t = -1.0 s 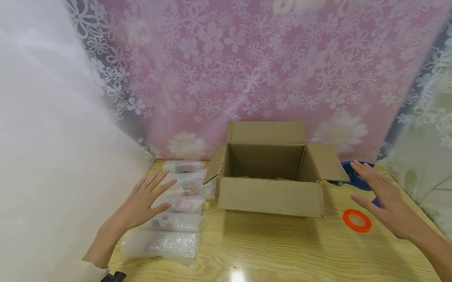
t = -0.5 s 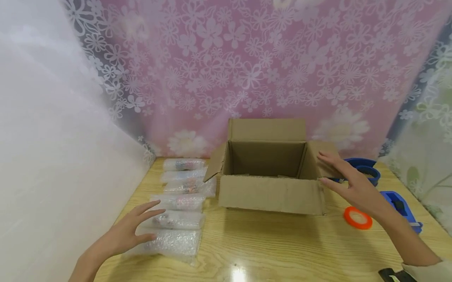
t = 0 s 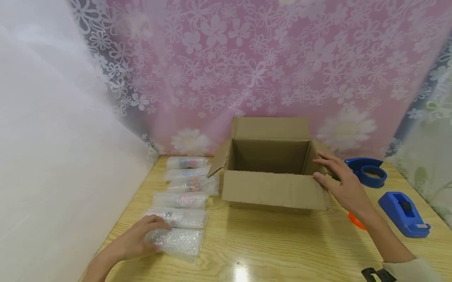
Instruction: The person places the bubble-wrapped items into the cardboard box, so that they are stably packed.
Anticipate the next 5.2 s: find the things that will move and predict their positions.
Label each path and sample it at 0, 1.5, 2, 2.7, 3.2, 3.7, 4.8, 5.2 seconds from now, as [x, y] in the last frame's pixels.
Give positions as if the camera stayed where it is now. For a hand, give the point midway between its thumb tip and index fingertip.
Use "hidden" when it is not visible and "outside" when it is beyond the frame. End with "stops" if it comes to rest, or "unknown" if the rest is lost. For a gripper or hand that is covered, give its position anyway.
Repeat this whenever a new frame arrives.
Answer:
large white bubble-wrapped item: [172, 242] [176, 218] [193, 185] [253, 149] [278, 153] [278, 162] [278, 174] hidden
left hand: [172, 238] [174, 218] [190, 186] [247, 150] [276, 151] [277, 161] [275, 168] [275, 165]

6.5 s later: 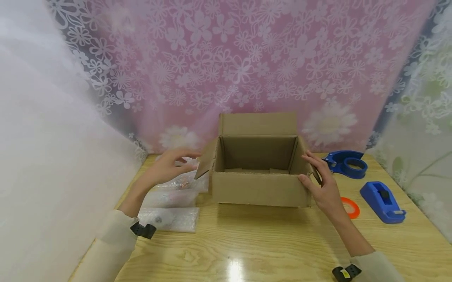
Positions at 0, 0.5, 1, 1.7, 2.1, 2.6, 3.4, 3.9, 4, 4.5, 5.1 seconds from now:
bubble-wrapped item with dark marking: [167, 219] [167, 219] [167, 219] [169, 218] [170, 217] [170, 208] [165, 176] [188, 153] [195, 149] [228, 138] [262, 144]
left hand: [204, 161] [183, 179] [172, 201] [171, 216] [172, 218] [168, 208] [159, 178] [186, 155] [193, 152] [225, 139] [259, 144]

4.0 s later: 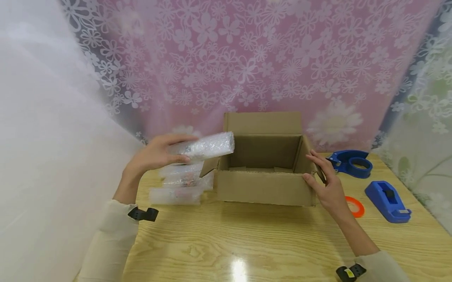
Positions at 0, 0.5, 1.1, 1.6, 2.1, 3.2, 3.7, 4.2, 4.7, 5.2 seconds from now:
bubble-wrapped item with dark marking: [202, 146] [234, 136] [266, 142] [270, 149] [266, 151] [259, 167] stops
left hand: [199, 150] [231, 137] [264, 142] [269, 149] [266, 152] [263, 153] [261, 146] [235, 142] [211, 156] [192, 174]

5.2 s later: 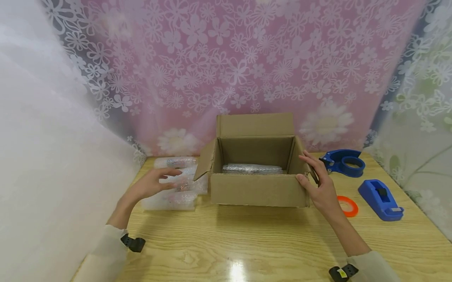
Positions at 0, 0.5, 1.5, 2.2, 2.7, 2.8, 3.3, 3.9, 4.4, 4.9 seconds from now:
pink bubble-wrapped item: [169, 201] [169, 201] [173, 199] [168, 180] [188, 149] [196, 146] [233, 140] [254, 145] [254, 154] [253, 169]
left hand: [184, 178] [173, 193] [175, 199] [164, 179] [187, 149] [195, 145] [230, 140] [255, 144] [256, 151] [255, 147]

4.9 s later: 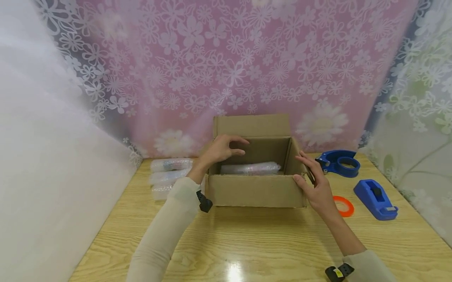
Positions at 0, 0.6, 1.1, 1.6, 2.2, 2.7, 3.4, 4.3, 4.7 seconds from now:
bubble-wrapped item with red marking: [162, 192] [162, 192] [162, 192] [162, 192] [179, 187] [179, 187] [166, 179] [197, 138] [225, 136]
left hand: [252, 148] [226, 139] [189, 155] [180, 176] [186, 185] [187, 186] [169, 179] [198, 138] [226, 135]

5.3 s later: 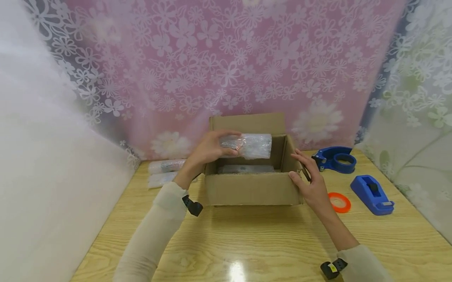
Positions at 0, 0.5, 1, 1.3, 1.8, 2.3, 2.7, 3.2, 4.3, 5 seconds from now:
bubble-wrapped item with red marking: [244, 146] [250, 151] [250, 158] [245, 165] stops
pale blue bubble-wrapped item: [164, 179] [164, 179] [164, 179] [164, 179] [164, 179] [164, 179] [164, 179] [164, 179] [175, 177] [172, 177]
left hand: [244, 144] [253, 149] [254, 155] [253, 151] [241, 140] [199, 141] [179, 153] [179, 168] [182, 180] [174, 180]

